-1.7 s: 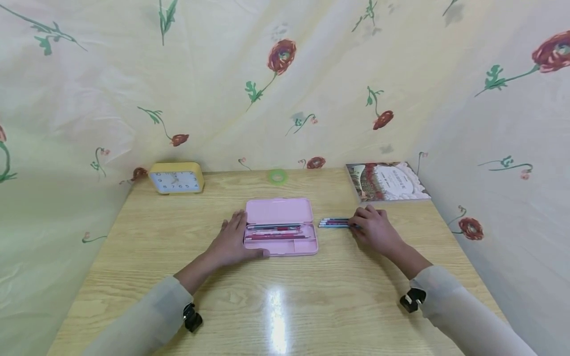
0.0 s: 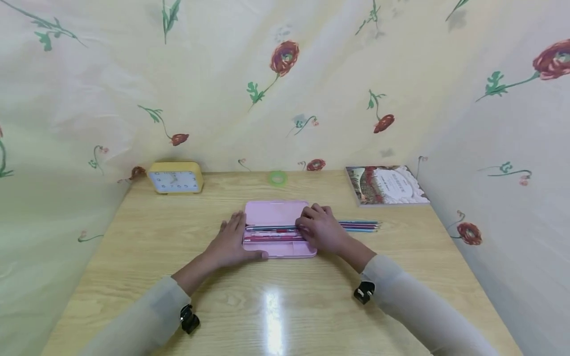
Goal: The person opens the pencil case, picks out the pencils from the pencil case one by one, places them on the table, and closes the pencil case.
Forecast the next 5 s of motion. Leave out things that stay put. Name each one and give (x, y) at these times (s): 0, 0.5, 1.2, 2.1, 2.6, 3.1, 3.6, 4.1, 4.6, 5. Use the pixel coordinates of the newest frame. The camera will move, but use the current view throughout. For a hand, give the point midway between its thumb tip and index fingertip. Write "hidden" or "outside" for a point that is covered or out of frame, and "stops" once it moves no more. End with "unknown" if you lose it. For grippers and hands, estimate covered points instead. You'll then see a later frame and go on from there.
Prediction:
teal striped pencil: (274, 227) (276, 228) (276, 228) (276, 223) (286, 217) (304, 214) (330, 211) (347, 221) stops
right hand: (308, 230) (306, 229) (289, 228) (286, 225) (296, 218) (313, 216) (338, 214) (357, 222) (355, 229) (354, 229)

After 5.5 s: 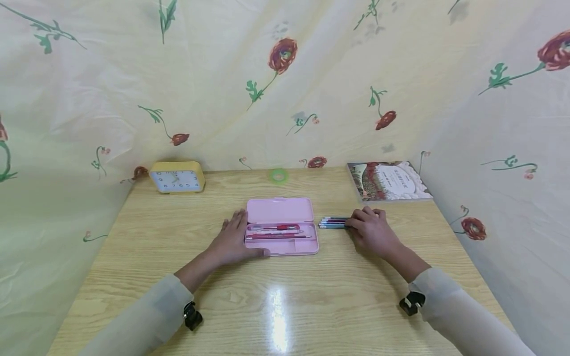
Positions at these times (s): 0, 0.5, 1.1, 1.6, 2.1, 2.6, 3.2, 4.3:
right hand: (357, 228) (356, 227) (321, 227) (312, 235) (308, 238) (307, 238) (289, 239) (284, 231)

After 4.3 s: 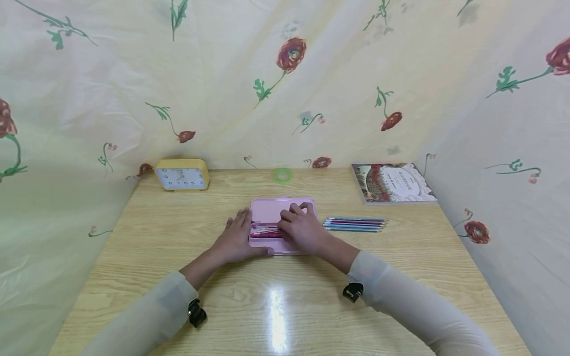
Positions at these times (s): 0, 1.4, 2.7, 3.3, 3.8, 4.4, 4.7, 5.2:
red striped pencil: (281, 230) (337, 219) (354, 232) stops
right hand: (289, 231) (351, 223) (359, 233) (329, 233) (315, 242) (314, 240) (310, 239) (292, 239)

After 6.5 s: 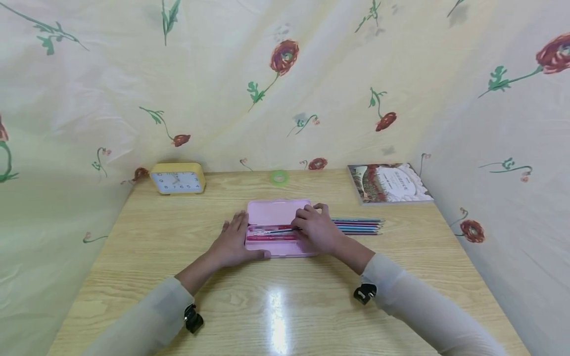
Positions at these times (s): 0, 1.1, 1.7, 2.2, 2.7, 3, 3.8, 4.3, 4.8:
dark blue striped pencil: (295, 230) (339, 229) (350, 235) stops
right hand: (302, 232) (351, 232) (358, 236) (359, 237) (346, 225) (329, 217) (302, 205) (305, 199) (294, 229)

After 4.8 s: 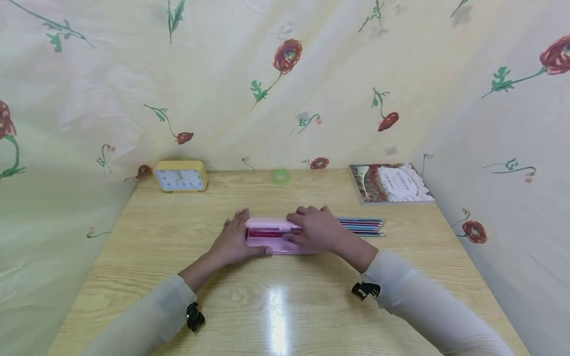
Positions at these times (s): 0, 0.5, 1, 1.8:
right hand: (295, 227) (277, 232) (275, 235) (275, 238)

